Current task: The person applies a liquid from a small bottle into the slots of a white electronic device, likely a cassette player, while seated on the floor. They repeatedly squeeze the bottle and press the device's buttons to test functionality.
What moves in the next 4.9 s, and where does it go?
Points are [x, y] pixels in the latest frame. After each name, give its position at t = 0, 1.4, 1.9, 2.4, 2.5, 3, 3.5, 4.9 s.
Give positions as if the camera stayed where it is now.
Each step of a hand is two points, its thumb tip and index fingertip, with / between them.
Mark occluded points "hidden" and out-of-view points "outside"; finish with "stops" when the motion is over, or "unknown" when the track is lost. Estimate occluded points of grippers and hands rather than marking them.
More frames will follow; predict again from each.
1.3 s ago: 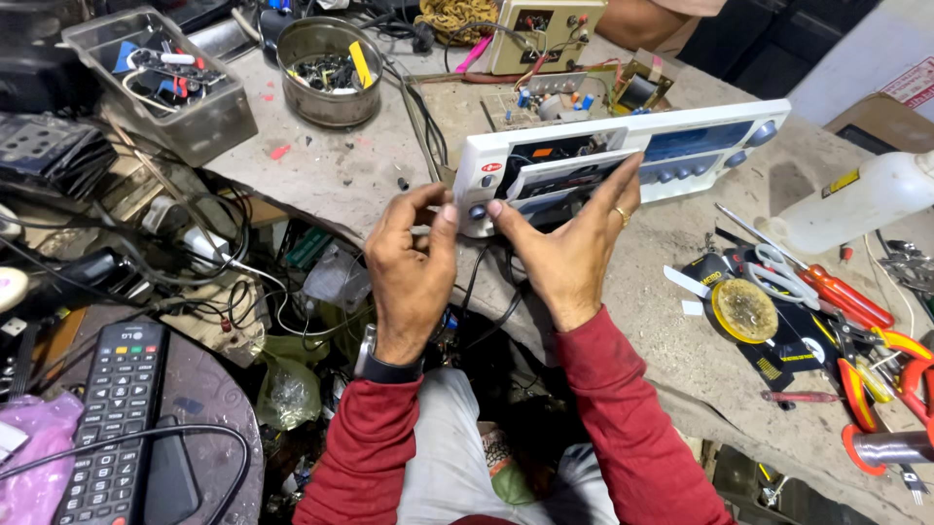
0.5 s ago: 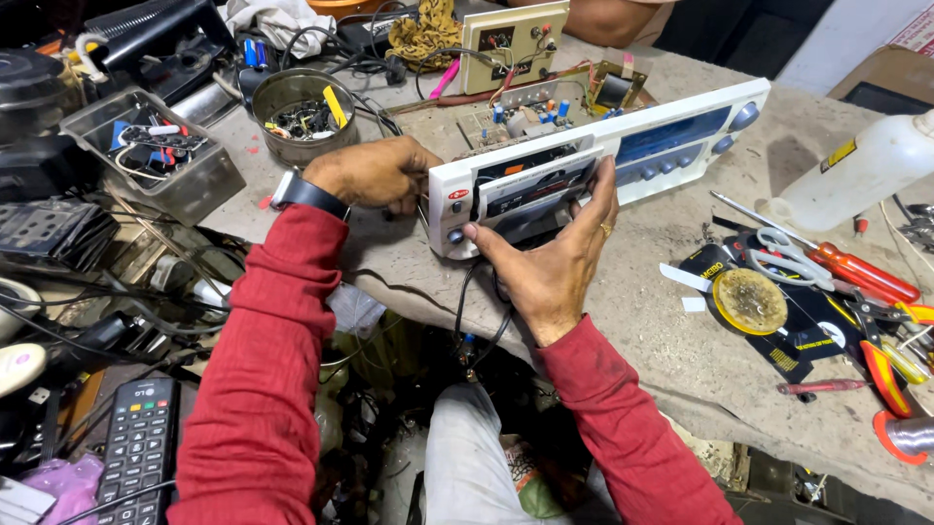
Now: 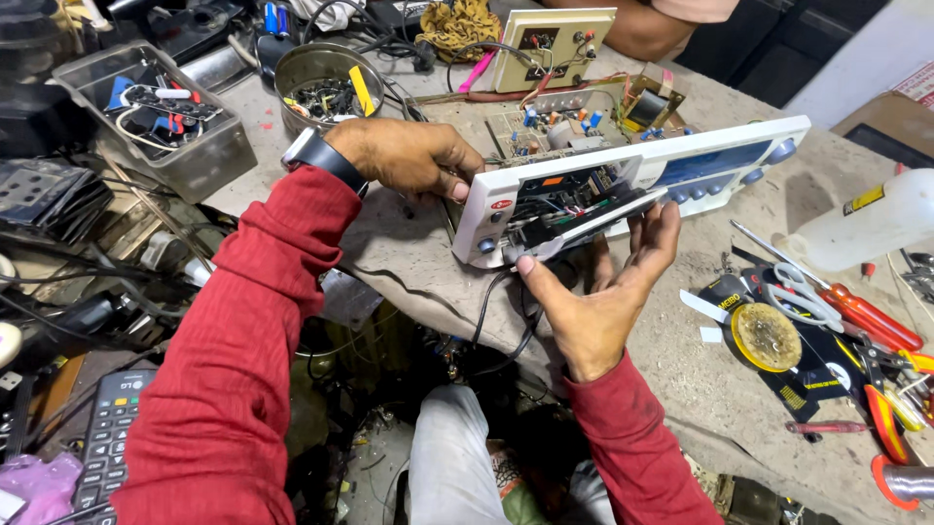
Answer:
white cassette player: [613, 175] [606, 169] [600, 176] [610, 165] [615, 164] [624, 174] [636, 176] [631, 199]
left hand: [465, 198]/[484, 197] [453, 185]/[481, 165] [496, 136]/[507, 121] [494, 129]/[510, 113] [500, 133]/[515, 118] [484, 144]/[492, 130] [522, 212]/[523, 147] [475, 222]/[509, 145]
right hand: [526, 262]/[673, 203] [501, 249]/[645, 181] [506, 244]/[642, 175] [513, 247]/[633, 169] [514, 239]/[639, 166] [514, 254]/[626, 162] [521, 255]/[603, 142] [574, 229]/[589, 154]

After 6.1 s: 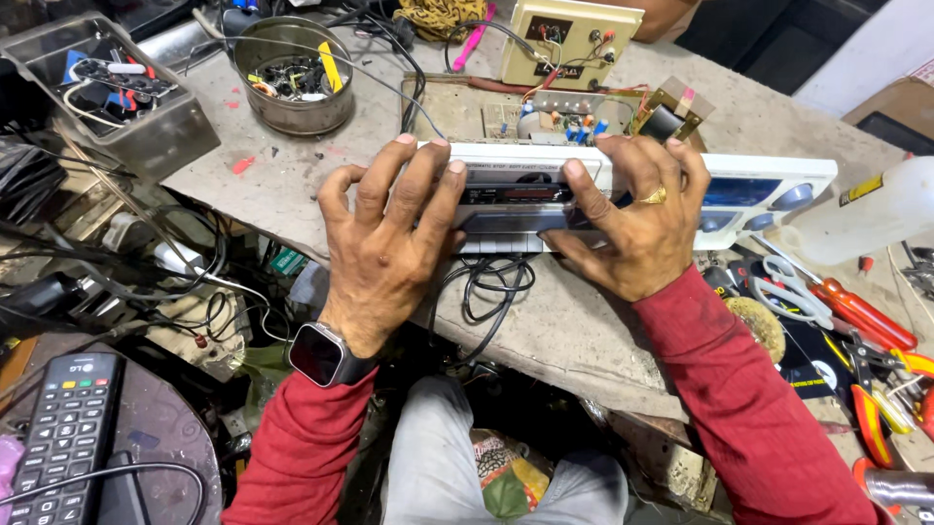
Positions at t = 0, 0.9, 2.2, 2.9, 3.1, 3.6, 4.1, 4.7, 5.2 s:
white cassette player: [598, 182] [596, 186] [581, 181] [572, 178] [579, 179] [583, 182] [583, 178] [582, 177] [595, 197]
left hand: [457, 228]/[456, 163] [442, 232]/[456, 174] [432, 238]/[444, 168] [429, 223]/[463, 169] [423, 222]/[465, 166] [419, 235]/[472, 170] [423, 229]/[467, 177] [440, 225]/[409, 135] [446, 236]/[468, 172]
right hand: [550, 237]/[562, 164] [548, 245]/[564, 171] [534, 239]/[571, 156] [539, 237]/[555, 152] [534, 240]/[549, 153] [586, 180]/[589, 142] [580, 174]/[593, 150] [593, 168]/[603, 149] [586, 188]/[596, 167]

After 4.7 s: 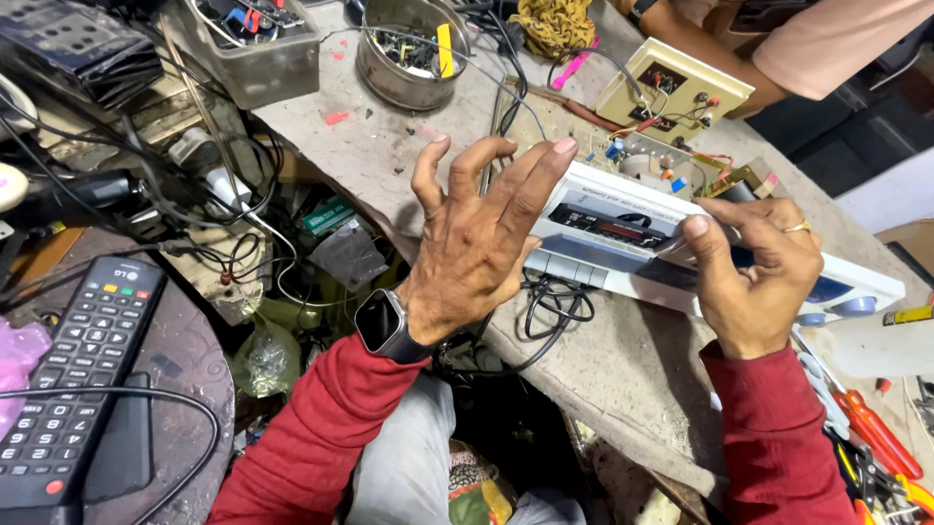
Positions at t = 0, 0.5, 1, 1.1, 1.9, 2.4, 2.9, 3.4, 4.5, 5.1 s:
white cassette player: [679, 230] [681, 253] [120, 203] [230, 196] [635, 230] [635, 230] [635, 230] [635, 230] [635, 230] [691, 214]
small translucent squeeze bottle with nozzle: hidden hidden hidden hidden hidden hidden hidden hidden [768, 356] [744, 327]
left hand: [530, 237]/[561, 147] [528, 249]/[586, 196] [11, 418]/outside [67, 366]/outside [510, 250]/[515, 140] outside outside outside [657, 320]/[660, 303] [568, 232]/[559, 218]
right hand: [690, 225]/[703, 210] [678, 242]/[692, 225] [133, 301]/[97, 163] [283, 369]/[273, 278] [624, 347]/[732, 314] unknown

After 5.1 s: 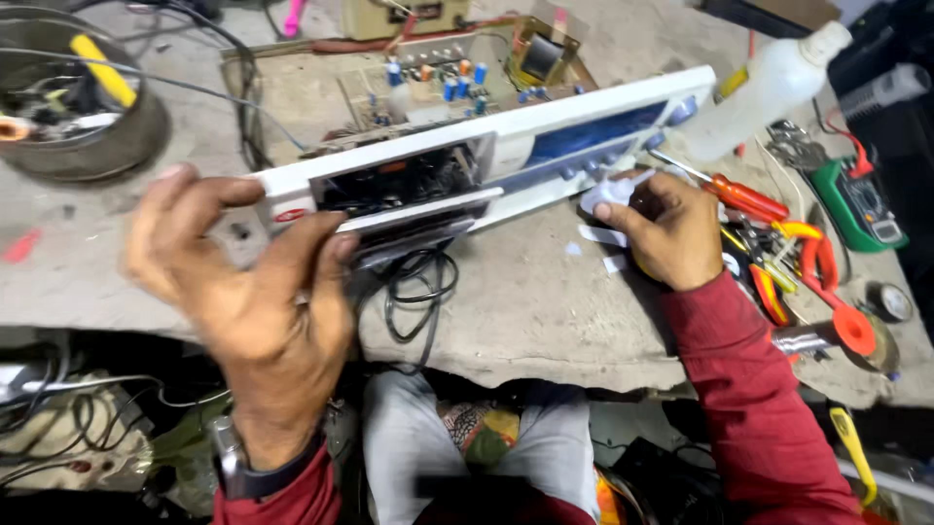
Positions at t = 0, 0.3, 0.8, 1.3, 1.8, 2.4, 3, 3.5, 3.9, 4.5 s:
white cassette player: [474, 146] [481, 159] [475, 178] [476, 160] [474, 160] [483, 165] [493, 162] [486, 164] [479, 171] [487, 170]
small translucent squeeze bottle with nozzle: [609, 197] [580, 217] [571, 249] stops
left hand: [358, 245]/[336, 239] [364, 242]/[343, 240] [365, 240]/[347, 228] [370, 251]/[325, 218] [388, 267]/[397, 228] [399, 271]/[411, 235] [407, 248]/[404, 193] [417, 262]/[418, 212] [415, 259]/[413, 207] [411, 254]/[417, 190]
right hand: [602, 215]/[617, 196] [584, 230]/[596, 204] [553, 263]/[589, 220] [463, 241]/[502, 145] [464, 256]/[506, 143] [466, 240]/[502, 163] [470, 237]/[489, 171] [488, 206]/[484, 161] [491, 202]/[482, 167] [509, 168]/[504, 123]

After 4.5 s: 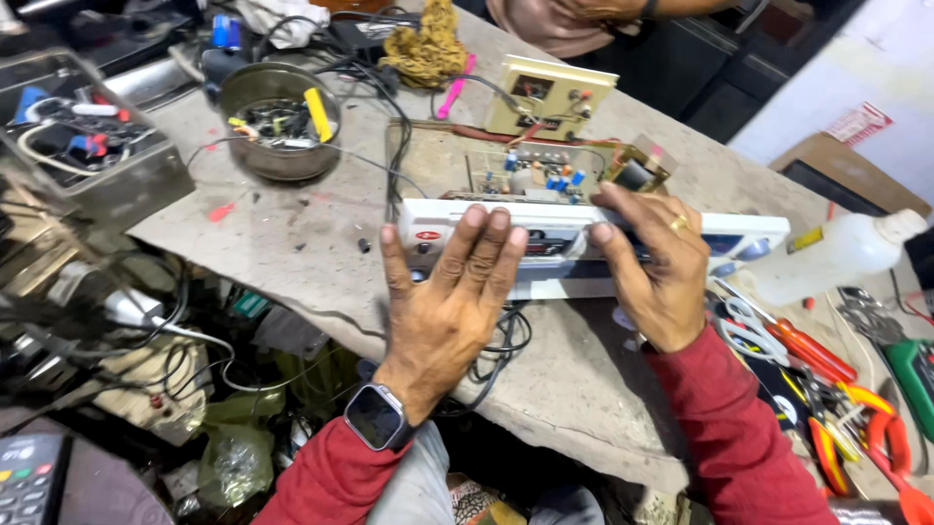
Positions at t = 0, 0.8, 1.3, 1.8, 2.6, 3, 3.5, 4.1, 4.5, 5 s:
white cassette player: [576, 230] [572, 230] [579, 238] [585, 235] [579, 233] [575, 232] [577, 230] [577, 232] [551, 222] [524, 226]
left hand: [494, 283]/[518, 231] [511, 290]/[538, 235] [511, 287]/[536, 236] [510, 267]/[540, 221] [508, 275]/[540, 218] [505, 285]/[519, 244] [507, 279]/[514, 244] [501, 283]/[511, 248] [503, 279]/[503, 258] [527, 306]/[518, 294]
right hand: [599, 232]/[605, 195] [584, 231]/[587, 206] [587, 233]/[589, 207] [578, 233]/[581, 205] [581, 237]/[583, 211] [585, 235]/[591, 208] [584, 233]/[589, 207] [616, 247]/[648, 183] [573, 244]/[578, 209] [576, 251]/[590, 228]

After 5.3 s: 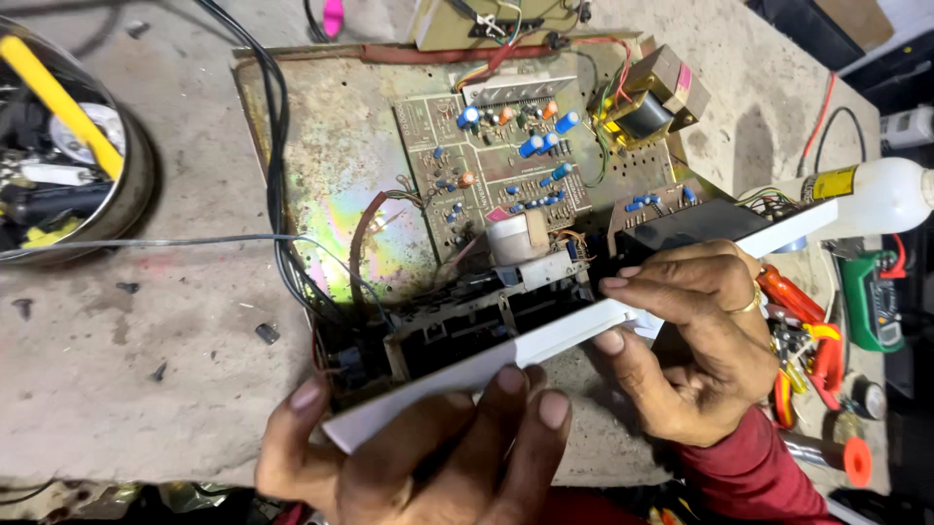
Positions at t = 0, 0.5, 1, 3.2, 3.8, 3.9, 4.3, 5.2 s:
white cassette player: [518, 262] [635, 332] [623, 322] [616, 427] [593, 379] [590, 379] [576, 374] [558, 369]
small translucent squeeze bottle with nozzle: hidden hidden hidden hidden [627, 394] [625, 395] [590, 378] [591, 380]
left hand: [535, 385]/[548, 400] [517, 371]/[394, 322] [486, 358]/[412, 329] [493, 393]/[386, 368] [484, 389]/[370, 366] [483, 390]/[369, 367] [483, 388]/[371, 360] [481, 386]/[365, 356]

